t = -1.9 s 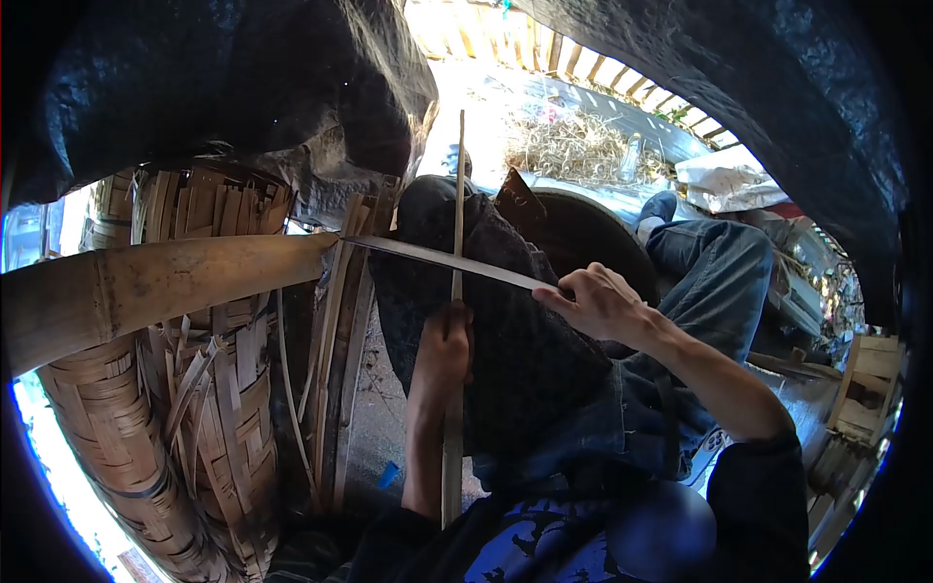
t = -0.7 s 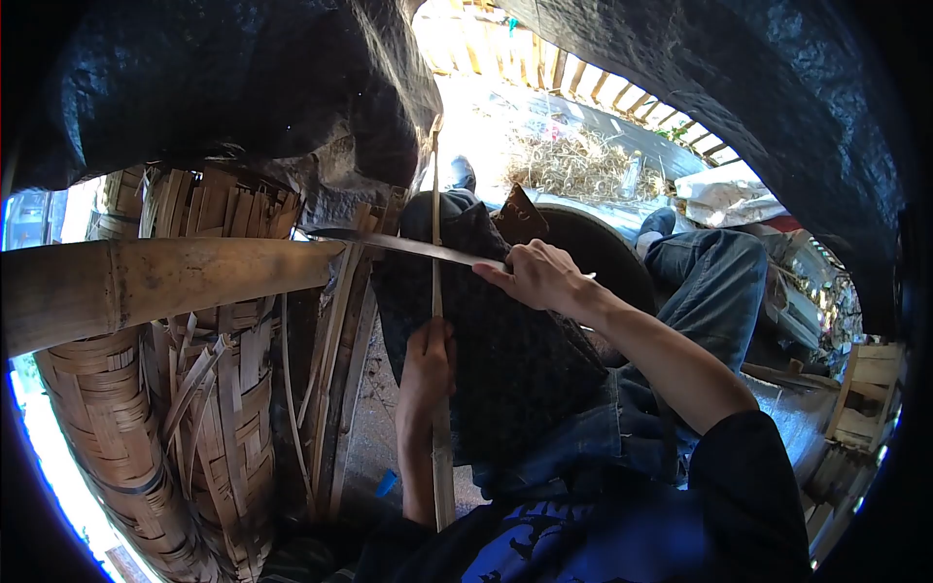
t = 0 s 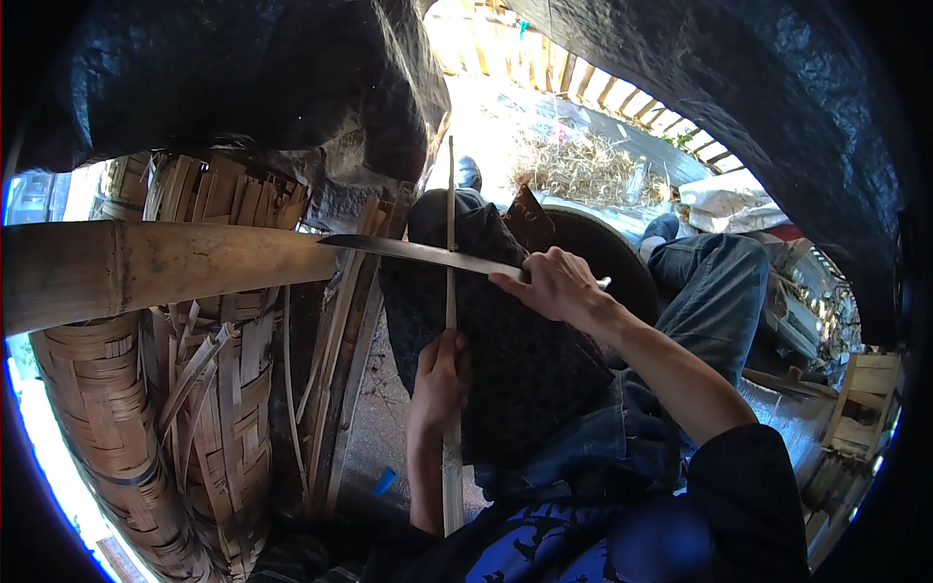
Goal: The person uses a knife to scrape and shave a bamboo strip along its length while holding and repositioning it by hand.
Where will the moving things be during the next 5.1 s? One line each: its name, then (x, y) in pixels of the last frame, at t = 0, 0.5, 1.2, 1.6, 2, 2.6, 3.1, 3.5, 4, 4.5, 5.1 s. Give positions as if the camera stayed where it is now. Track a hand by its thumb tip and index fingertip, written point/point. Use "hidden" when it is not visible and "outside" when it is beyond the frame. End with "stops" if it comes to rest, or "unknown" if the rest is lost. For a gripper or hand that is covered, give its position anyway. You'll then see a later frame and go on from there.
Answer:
long knife: (466, 262) (510, 208) (487, 299) (483, 275) (484, 249) (473, 242) (496, 176) (489, 264) (487, 249) (458, 210) (527, 234)
thin bamboo strip: (450, 324) (467, 350) (459, 344) (459, 351) (459, 369) (464, 411) (449, 386) (469, 319) (480, 334) (473, 370) (458, 333)
left hand: (446, 331)/(466, 345) (464, 360)/(481, 381) (459, 356)/(476, 379) (458, 365)/(476, 388) (458, 384)/(475, 409) (462, 432)/(477, 456) (446, 406)/(464, 425) (470, 323)/(473, 335) (485, 348)/(477, 363) (480, 391)/(474, 403) (454, 341)/(472, 363)
right hand: (497, 280)/(543, 293) (525, 224)/(555, 266) (534, 321)/(572, 331) (526, 285)/(563, 308) (524, 267)/(562, 289) (515, 266)/(520, 256) (535, 203)/(571, 243) (534, 280)/(574, 307) (526, 270)/(556, 298) (481, 224)/(515, 251) (555, 258)/(591, 291)

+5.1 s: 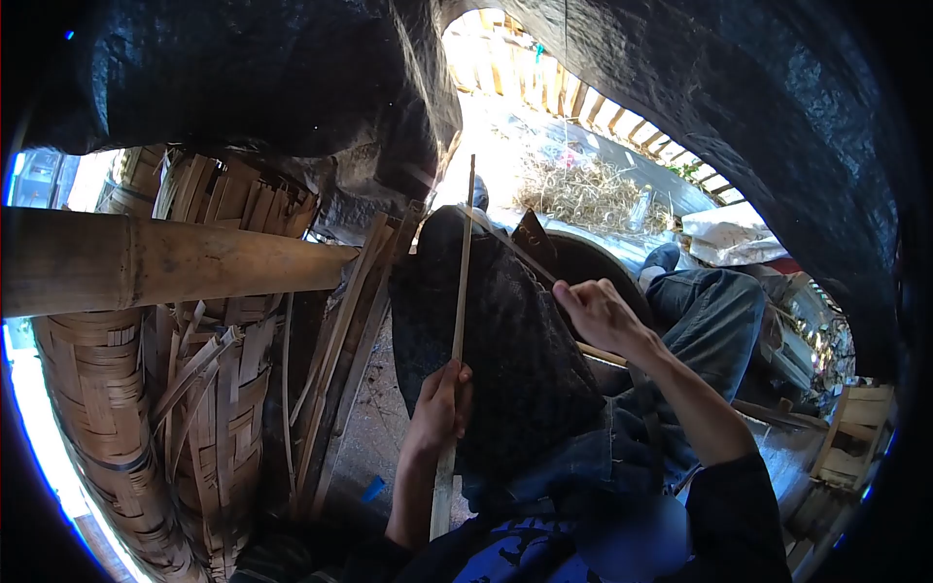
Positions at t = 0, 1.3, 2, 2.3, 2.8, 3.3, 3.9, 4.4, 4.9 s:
long knife: (529, 261) (468, 242) (508, 289) (491, 307) (477, 295) (469, 275) (470, 293) (515, 263) (491, 305)
thin bamboo strip: (456, 353) (447, 396) (465, 356) (469, 365) (454, 361) (448, 343) (459, 375) (466, 371) (460, 367)
left hand: (452, 360)/(469, 381) (438, 409)/(450, 431) (467, 369)/(478, 391) (468, 377)/(470, 391) (459, 369)/(467, 390) (451, 356)/(466, 372) (458, 382)/(473, 402) (465, 379)/(479, 401) (457, 375)/(472, 391)
right hand: (555, 287)/(587, 319) (502, 274)/(523, 282) (551, 317)/(584, 338) (534, 330)/(567, 346) (510, 318)/(548, 332) (509, 308)/(553, 314) (500, 313)/(538, 325) (549, 302)/(576, 325) (530, 327)/(571, 342)

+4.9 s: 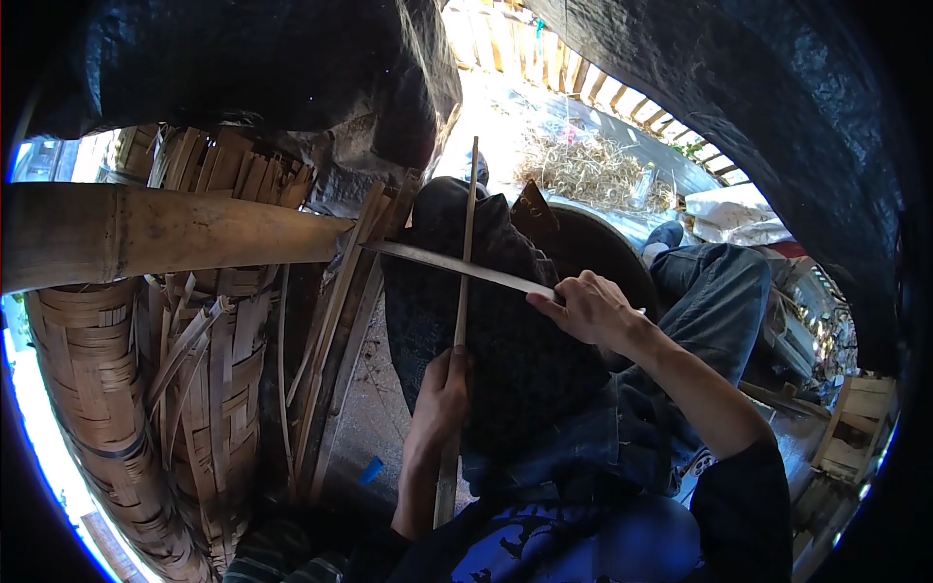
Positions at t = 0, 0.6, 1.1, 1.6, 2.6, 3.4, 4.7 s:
long knife: (491, 274) (498, 279) (514, 257) (494, 251) (503, 187) (487, 272) (511, 291)
thin bamboo strip: (459, 338) (460, 350) (479, 352) (457, 361) (452, 390) (455, 348) (482, 337)
left hand: (456, 346)/(472, 364) (463, 362)/(461, 376) (478, 379)/(470, 385) (455, 375)/(469, 400) (449, 415)/(461, 439) (446, 364)/(444, 378) (487, 354)/(479, 364)
right hand: (533, 296)/(575, 314) (540, 291)/(573, 311) (544, 281)/(582, 299) (533, 274)/(564, 297) (522, 199)/(548, 240) (533, 294)/(559, 307) (555, 315)/(594, 324)

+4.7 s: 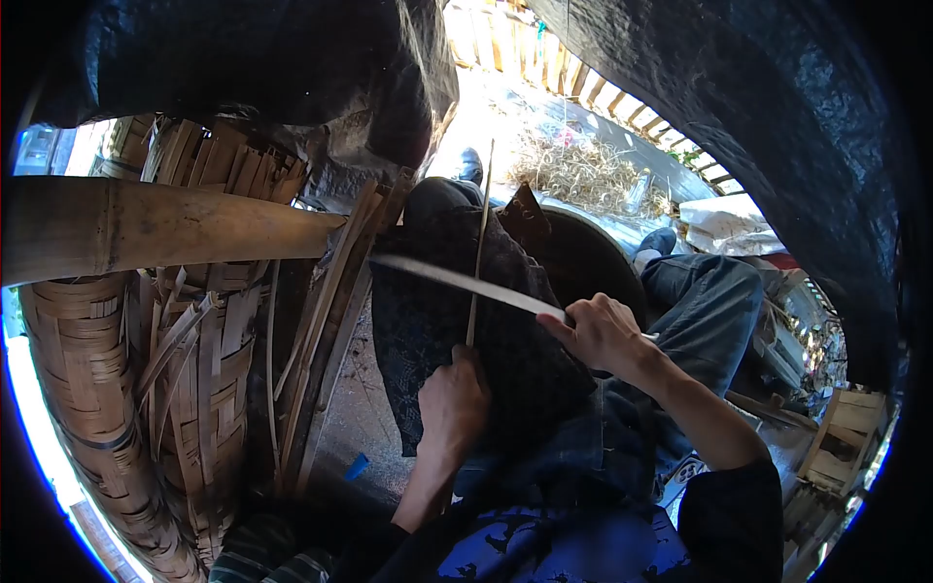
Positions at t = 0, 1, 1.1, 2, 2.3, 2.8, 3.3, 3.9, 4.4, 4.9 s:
long knife: (500, 294) (477, 290) (478, 291) (473, 261) (465, 217) (477, 280) (465, 244) (515, 174) (495, 268) (504, 248)
thin bamboo strip: (469, 340) (443, 349) (443, 352) (446, 326) (450, 365) (441, 338) (437, 360) (443, 380) (455, 324) (476, 338)
left hand: (473, 357)/(466, 366) (441, 358)/(455, 385) (444, 364)/(456, 390) (448, 332)/(461, 352) (451, 374)/(461, 399) (429, 352)/(438, 371) (424, 379)/(424, 392) (436, 396)/(452, 418) (461, 337)/(459, 351) (478, 359)/(467, 368)
right hand: (543, 321)/(582, 331) (522, 310)/(557, 324) (520, 308)/(558, 316) (504, 278)/(552, 298) (487, 248)/(524, 271) (518, 304)/(561, 330) (499, 263)/(535, 283) (532, 183)/(554, 235) (539, 296)/(577, 329) (534, 272)/(569, 297)

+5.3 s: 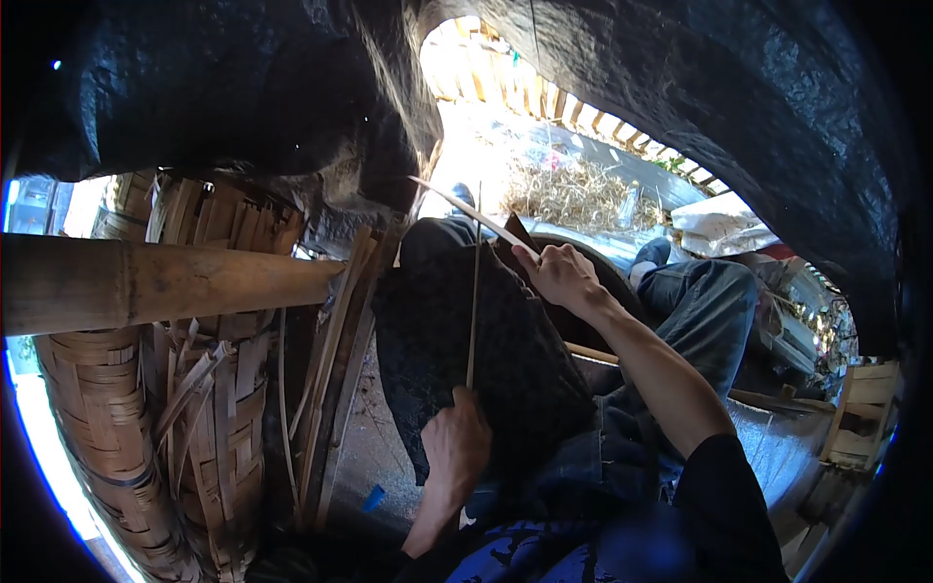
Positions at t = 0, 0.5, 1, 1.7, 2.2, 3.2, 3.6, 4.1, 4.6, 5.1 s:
long knife: (496, 229) (475, 284) (456, 244) (490, 313) (473, 325) (525, 211) (497, 242) (508, 260) (501, 346) (489, 323)
thin bamboo strip: (469, 377) (446, 386) (446, 427) (446, 355) (445, 371) (455, 351) (481, 343) (449, 366) stops
left hand: (472, 398)/(465, 407) (445, 398)/(460, 421) (450, 444)/(461, 468) (436, 366)/(443, 379) (437, 386)/(433, 398) (453, 356)/(471, 376) (479, 352)/(499, 374) (448, 389)/(477, 409) (460, 382)/(477, 405) (459, 382)/(456, 405)
right hand: (517, 251)/(550, 278) (511, 304)/(553, 323) (488, 261)/(522, 290) (540, 341)/(580, 367) (513, 348)/(555, 364) (558, 247)/(587, 301) (481, 281)/(493, 316) (514, 295)/(537, 333) (546, 387)/(581, 378) (531, 358)/(560, 346)

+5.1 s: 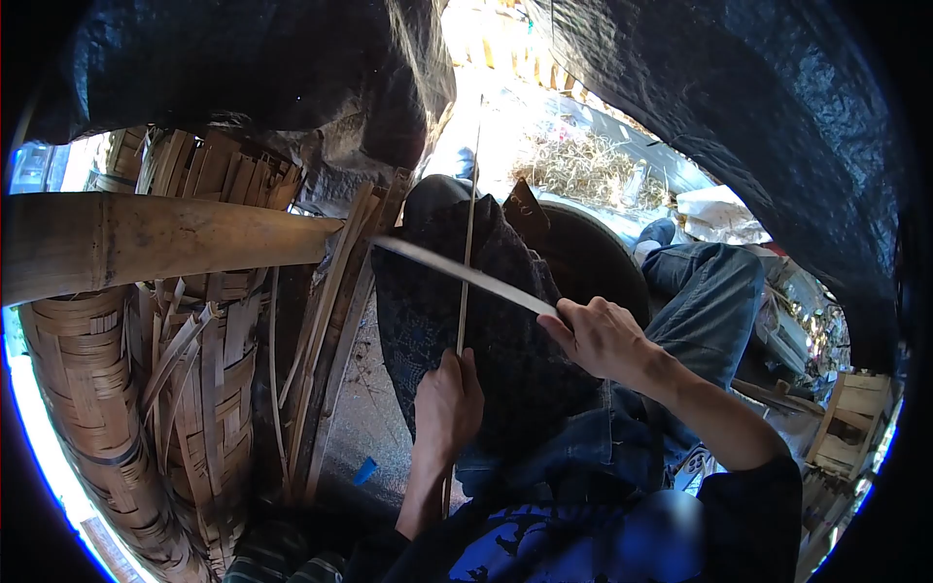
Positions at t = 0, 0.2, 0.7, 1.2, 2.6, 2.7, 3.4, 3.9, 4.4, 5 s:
long knife: (500, 289) (500, 252) (726, 322) hidden hidden hidden hidden hidden hidden hidden
thin bamboo strip: (461, 328) (460, 336) (444, 315) (449, 317) (379, 328) (378, 323) (446, 297) (452, 286) (448, 286) (442, 287)
dark patterned cloth: (488, 335) (488, 335) (488, 335) (488, 335) (483, 317) (482, 315) (475, 338) stops
left hand: (465, 350)/(460, 375) (464, 361)/(459, 381) (436, 339)/(456, 367) (440, 335)/(460, 365) (366, 310)/(393, 349) (368, 304)/(392, 343) (432, 298)/(439, 338) (436, 292)/(446, 336) (432, 296)/(442, 341) (426, 297)/(437, 343)
right hand: (545, 328)/(573, 317) (549, 302)/(559, 276) (718, 390)/(719, 385) (664, 466)/(666, 468) (443, 456)/(431, 442) (446, 437)/(433, 416) (698, 451)/(699, 448) (632, 500)/(650, 489) (623, 510)/(642, 501) (640, 521)/(663, 510)

